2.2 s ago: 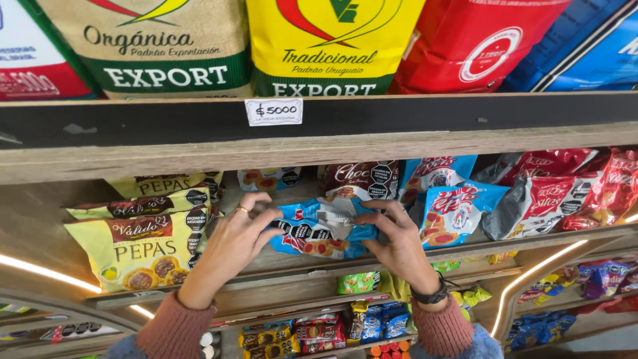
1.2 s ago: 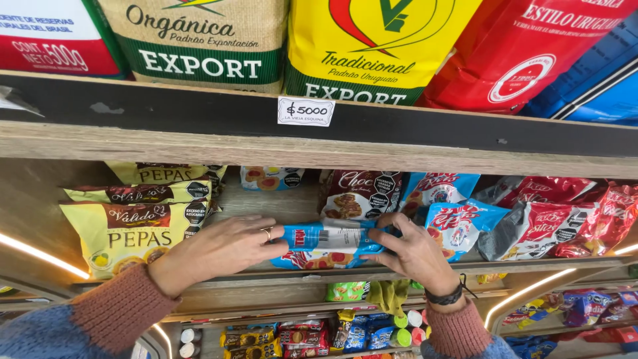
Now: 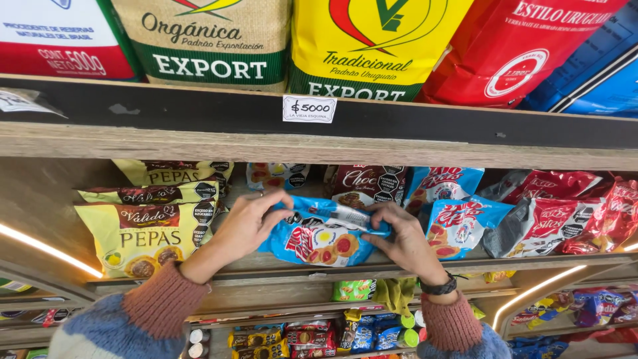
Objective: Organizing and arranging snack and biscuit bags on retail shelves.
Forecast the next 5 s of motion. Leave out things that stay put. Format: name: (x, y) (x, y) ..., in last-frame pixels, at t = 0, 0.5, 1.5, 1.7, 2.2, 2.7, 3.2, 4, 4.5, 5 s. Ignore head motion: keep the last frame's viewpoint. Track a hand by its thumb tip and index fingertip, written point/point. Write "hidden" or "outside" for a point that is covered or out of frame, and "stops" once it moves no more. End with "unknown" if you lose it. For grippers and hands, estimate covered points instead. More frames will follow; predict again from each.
blue Trio Pepas biscuit bag with black warning labels: (324, 233) (318, 238) (282, 192) (277, 201) (277, 195) (277, 193) (283, 197) (280, 187) stops
blue Trio Pepas biscuit bag with round emblem: hidden hidden (294, 289) (294, 289) (294, 289) (294, 289) (294, 289) (294, 289) (294, 289) (258, 309)
left hand: (289, 214)/(295, 210) (333, 325)/(279, 252) (259, 207)/(254, 211) (255, 218)/(253, 214) (266, 211)/(252, 201) (265, 213)/(254, 203) (263, 212)/(257, 200) (279, 212)/(253, 194) (266, 346)/(252, 324) outside
right hand: (362, 240)/(374, 228) (357, 276)/(366, 255) (284, 224)/(314, 174) (292, 233)/(310, 187) (286, 213)/(320, 176) (291, 212)/(322, 198) (305, 217)/(318, 212) (301, 218)/(316, 202) (304, 293)/(309, 293) (282, 300)/(279, 291)

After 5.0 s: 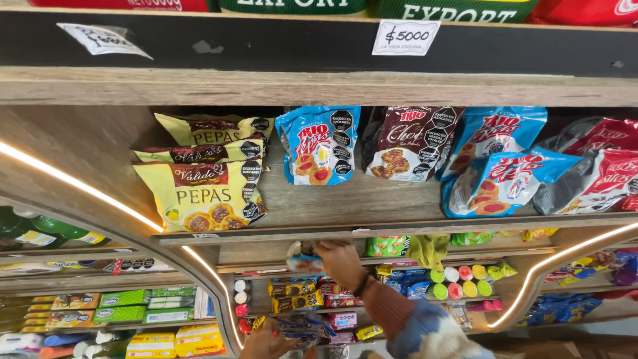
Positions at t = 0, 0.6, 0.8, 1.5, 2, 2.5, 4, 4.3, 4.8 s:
blue Trio Pepas biscuit bag with round emblem: (305, 258) (459, 265) (457, 201) (446, 202) (448, 188) (456, 183) (394, 159) (408, 164) (407, 220)
left hand: (295, 340)/(280, 320) (364, 275)/(360, 191) (373, 219)/(372, 151) (346, 220)/(339, 187) (330, 201)/(336, 195) (337, 201)/(346, 201) (299, 183)/(312, 178) (314, 220)/(308, 191) (325, 239)/(330, 202)
right hand: (318, 255)/(315, 247) (446, 242)/(461, 222) (436, 196)/(455, 164) (418, 194)/(416, 192) (421, 193)/(426, 191) (371, 213)/(382, 194) (378, 233)/(427, 186) (353, 233)/(409, 196) (361, 262)/(374, 232)

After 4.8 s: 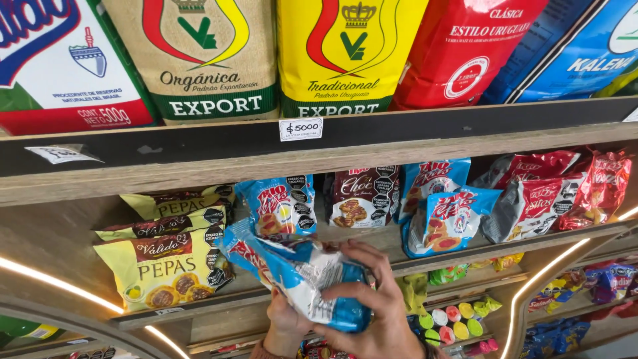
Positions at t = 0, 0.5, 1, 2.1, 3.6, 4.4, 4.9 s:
blue Trio Pepas biscuit bag with round emblem: (301, 276) (300, 253) (332, 244) (339, 222) (278, 238) (289, 230) (289, 230)
left hand: (294, 293)/(295, 255) (311, 297)/(304, 260) (288, 238)/(241, 196) (313, 211)/(296, 186) (286, 270)/(249, 256) (301, 289)/(254, 270) (364, 194)/(325, 177)
right hand: (321, 312)/(330, 281) (343, 305)/(328, 244) (358, 275)/(350, 226) (358, 237)/(358, 213) (301, 269)/(305, 212) outside/(393, 351) (435, 349)/(434, 338)

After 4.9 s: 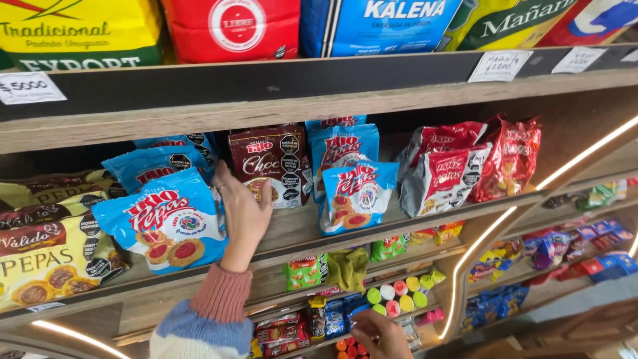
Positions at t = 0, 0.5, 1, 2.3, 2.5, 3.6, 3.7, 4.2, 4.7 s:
brown Trio Choco biscuit bag: (270, 166) (287, 180) (268, 278) outside (329, 351) (322, 343) (327, 348) (327, 345) (274, 309)
left hand: (271, 181)/(228, 164) (260, 171)/(262, 176) (199, 309)/(202, 304) outside outside outside/(307, 293) outside/(319, 331) (294, 339)/(316, 338) (245, 324)/(257, 314)
right hand: (354, 333)/(355, 322) (355, 345)/(350, 336) (318, 308)/(322, 250) outside/(375, 350) outside/(364, 339) (312, 331)/(322, 310) (294, 321)/(304, 297) (338, 335)/(319, 280) (301, 306)/(302, 273)

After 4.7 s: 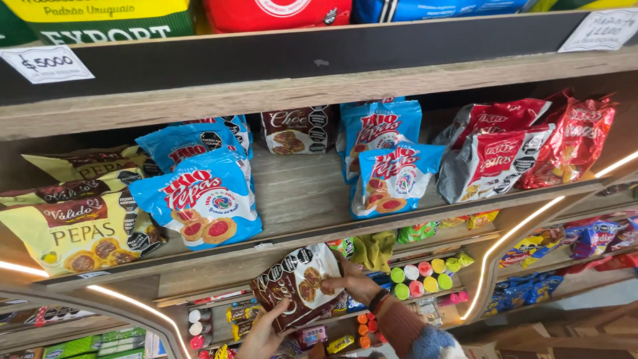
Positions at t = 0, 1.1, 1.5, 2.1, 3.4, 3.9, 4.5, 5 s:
brown Trio Choco biscuit bag: (298, 285) (266, 275) stops
brown Trio Choco biscuit bag: (297, 130) (287, 139) (283, 143) (382, 264) (325, 224) (290, 139) (283, 137) (285, 133)

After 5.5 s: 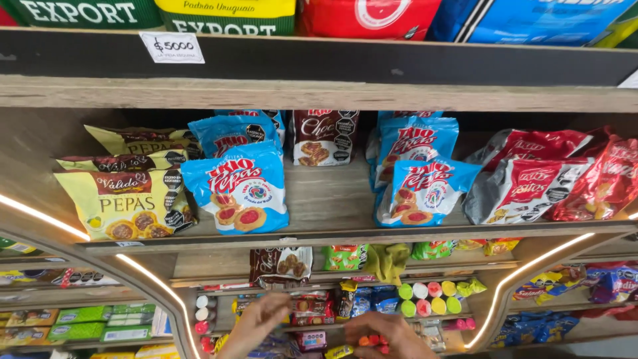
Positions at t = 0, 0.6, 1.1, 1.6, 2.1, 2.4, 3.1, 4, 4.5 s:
brown Trio Choco biscuit bag: (280, 266) (284, 255) (294, 275) (354, 250) (343, 149) (331, 143) (333, 152) (333, 188) (332, 185)
left hand: (292, 303)/(296, 289) (284, 260)/(282, 267) (287, 285)/(281, 277) (330, 261)/(311, 225) (321, 152)/(316, 147) (315, 154)/(296, 144) (334, 185)/(294, 159) (325, 219)/(307, 210) (328, 219)/(304, 202)
right hand: (354, 336)/(348, 317) (372, 352)/(369, 333) (361, 319)/(361, 298) (339, 283)/(363, 239) (333, 182)/(364, 154) (335, 186)/(365, 152) (344, 199)/(371, 164) (378, 145)/(378, 125) (375, 115)/(373, 115)

